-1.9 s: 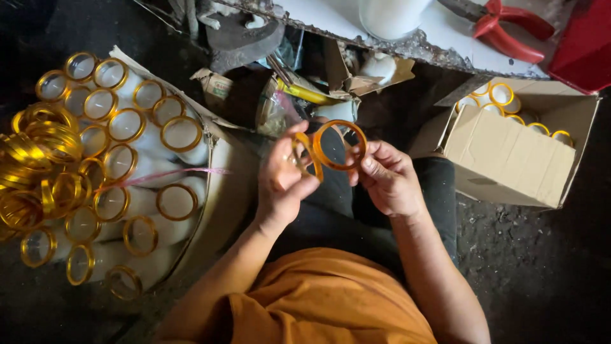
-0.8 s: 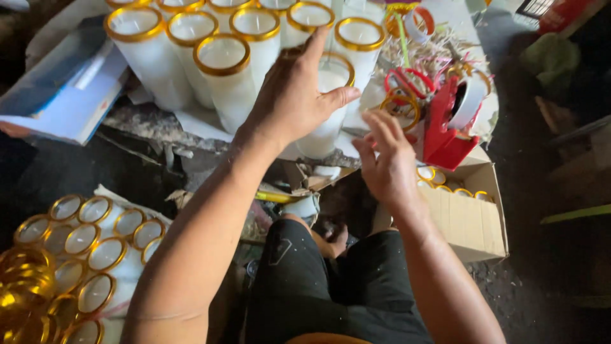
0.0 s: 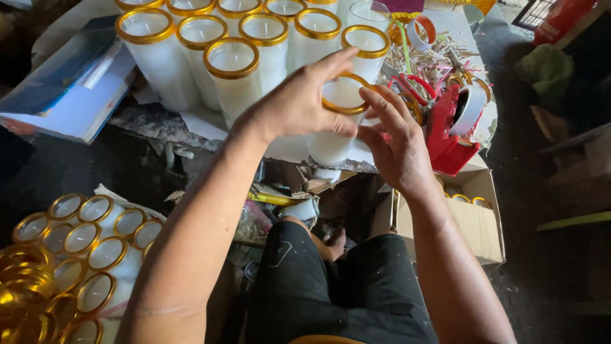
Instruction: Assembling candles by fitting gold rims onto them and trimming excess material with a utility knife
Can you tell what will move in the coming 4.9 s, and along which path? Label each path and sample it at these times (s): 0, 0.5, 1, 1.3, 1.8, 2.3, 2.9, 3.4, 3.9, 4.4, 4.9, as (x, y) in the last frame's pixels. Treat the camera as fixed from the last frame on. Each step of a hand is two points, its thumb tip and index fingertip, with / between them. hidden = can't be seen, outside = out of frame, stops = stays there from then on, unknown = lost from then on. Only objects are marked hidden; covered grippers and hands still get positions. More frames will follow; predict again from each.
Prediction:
left hand: (356, 135)/(351, 48) (298, 282)/(271, 244) (319, 184)/(298, 174) (359, 133)/(315, 68) (360, 129)/(320, 69) (321, 179)/(294, 155) (337, 230)/(328, 234) (441, 136)/(470, 166) (462, 154)/(466, 163) (411, 165)/(417, 164) (303, 118)/(303, 113)
right hand: (360, 126)/(362, 93) (382, 140)/(398, 107) (371, 122)/(381, 101) (349, 114)/(369, 81) (353, 113)/(369, 81) (386, 162)/(406, 122) (481, 142)/(486, 133) (486, 173)/(528, 164) (448, 286)/(478, 285) (462, 250)/(482, 239) (434, 150)/(440, 141)

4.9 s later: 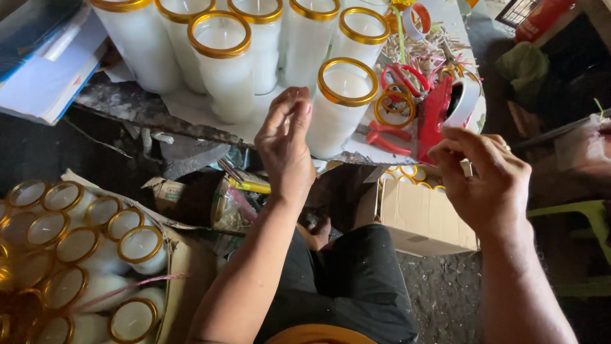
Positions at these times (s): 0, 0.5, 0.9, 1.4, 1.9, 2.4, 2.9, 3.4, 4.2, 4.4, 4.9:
gold candle rim: (347, 81) (347, 81) (353, 82) (352, 82) (347, 87) (348, 90) (345, 92) (340, 98) (346, 91) (352, 85) (352, 85)
white candle in glass jar: (336, 118) (336, 118) (342, 117) (342, 117) (337, 124) (337, 124) (335, 125) (330, 131) (335, 128) (340, 120) (340, 120)
left hand: (307, 106)/(307, 100) (316, 79)/(307, 74) (386, 100)/(336, 50) (379, 99)/(339, 50) (363, 114)/(349, 54) (365, 146)/(329, 55) (362, 135)/(338, 61) (339, 151)/(344, 48) (347, 129)/(336, 54) (347, 133)/(315, 64) (346, 136)/(313, 74)
right hand: (438, 145)/(445, 136) (434, 143)/(441, 132) (420, 155)/(429, 143) (416, 151)/(431, 141) (391, 93)/(402, 88) (362, 115)/(362, 102) (395, 129)/(400, 134) (363, 118)/(365, 68) (381, 80)/(370, 69) (400, 89)/(387, 80) (423, 99)/(418, 90)

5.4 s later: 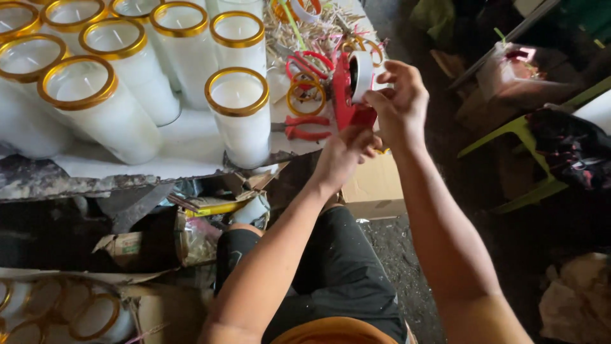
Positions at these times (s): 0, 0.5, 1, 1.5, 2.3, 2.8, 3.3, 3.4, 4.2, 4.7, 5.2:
gold candle rim: (237, 91) (237, 91) (237, 91) (237, 91) (240, 91) (239, 93) (229, 96) (225, 100) (223, 101) (223, 87) (225, 95)
white candle in glass jar: (243, 128) (243, 128) (243, 128) (243, 128) (248, 125) (245, 126) (235, 131) (232, 134) (230, 134) (229, 123) (225, 130)
left hand: (377, 133)/(382, 141) (368, 117)/(375, 127) (329, 129)/(340, 132) (179, 111)/(189, 100) (285, 125)/(203, 71) (269, 126)/(210, 72) (238, 142)/(198, 65) (255, 140)/(189, 73) (246, 139)/(215, 71) (226, 136)/(193, 82) (250, 151)/(215, 102)
right hand: (367, 98)/(385, 68) (398, 265)/(430, 248) (402, 236)/(417, 216) (325, 146)/(329, 138) (298, 192)/(297, 178) (326, 107)/(344, 111) (263, 97)/(251, 79) (259, 107)/(250, 89) (252, 94)/(260, 74) (257, 74)/(253, 66) (238, 70)/(228, 63)

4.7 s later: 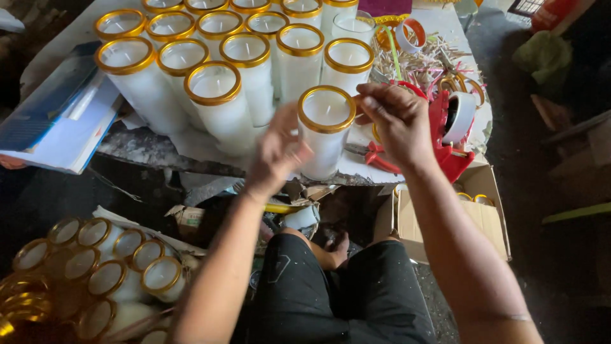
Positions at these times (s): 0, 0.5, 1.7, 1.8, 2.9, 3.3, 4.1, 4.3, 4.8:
gold candle rim: (327, 108) (324, 115) (298, 79) (298, 80) (298, 64) stops
gold candle rim: (390, 131) (390, 131) (390, 131) (390, 131) (390, 131) (390, 131) (395, 113) (390, 132) (417, 154)
white candle in glass jar: (323, 141) (317, 146) (296, 113) (295, 114) (293, 100) stops
white candle in glass jar: (353, 31) (353, 31) (353, 31) (353, 31) (343, 124) (321, 128) stops
left hand: (318, 153)/(300, 99) (331, 170)/(311, 118) (298, 135)/(275, 125) (298, 134)/(275, 124) (297, 124)/(295, 133) (288, 121)/(292, 139) (291, 120)/(299, 138) (288, 123)/(296, 142) (334, 158)/(313, 109)
right hand: (360, 101)/(356, 94) (344, 96)/(335, 88) (395, 57)/(400, 32) (378, 55)/(382, 20) (361, 134)/(375, 111) (367, 128)/(369, 109) (408, 129)/(410, 117) (412, 153)/(410, 137) (421, 176)/(416, 167)

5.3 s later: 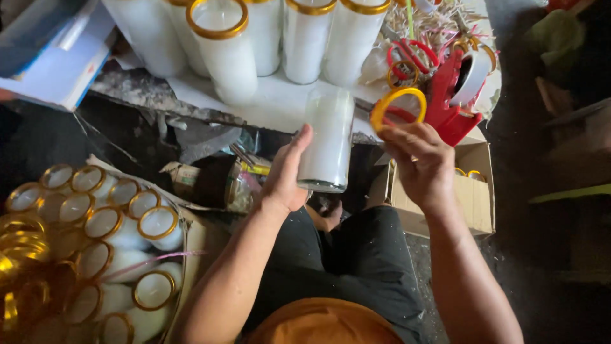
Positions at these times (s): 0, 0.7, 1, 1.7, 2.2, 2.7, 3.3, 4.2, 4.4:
gold candle rim: (399, 111) (371, 85) (346, 137) (348, 129) (386, 77) (413, 101) (396, 116) (396, 130) (323, 167)
white candle in glass jar: (327, 140) (326, 144) (318, 147) (321, 143) (319, 147) (330, 132) (326, 123) (304, 148) (306, 155)
left hand: (312, 123)/(323, 130) (318, 126)/(330, 141) (303, 128)/(316, 134) (307, 122)/(312, 124) (321, 141)/(323, 147) (307, 100)/(339, 110) (297, 101)/(326, 99) (284, 139)/(302, 137) (283, 147)/(306, 143)
right hand: (383, 144)/(381, 134) (364, 122)/(365, 119) (358, 130)/(359, 126) (347, 140)/(346, 146) (376, 107)/(373, 111) (383, 138)/(372, 141) (401, 120)/(383, 121) (378, 159)/(371, 154) (335, 176)/(331, 179)

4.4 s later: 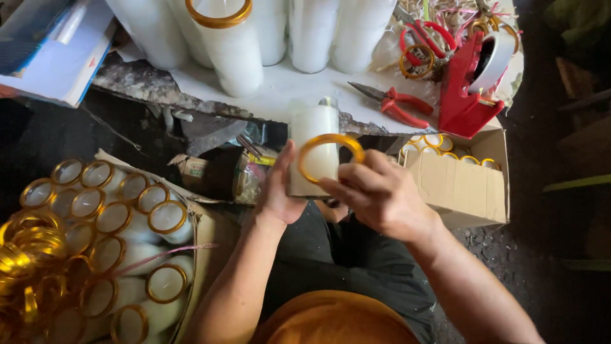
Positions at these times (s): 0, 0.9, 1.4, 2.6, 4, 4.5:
gold candle rim: (330, 160) (389, 89) (422, 41) (374, 47) stops
white candle in glass jar: (313, 149) (309, 162) (356, 81) (363, 85) (363, 93) (362, 91)
left hand: (289, 142)/(312, 136) (289, 149)/(321, 139) (378, 122)/(354, 57) (401, 87)/(345, 24) (385, 79)/(352, 19) (380, 83)/(351, 14)
right hand: (343, 171)/(339, 175) (368, 130)/(365, 128) (433, 68)/(429, 64) (405, 72)/(414, 35) (398, 71)/(412, 42) (397, 67)/(406, 32)

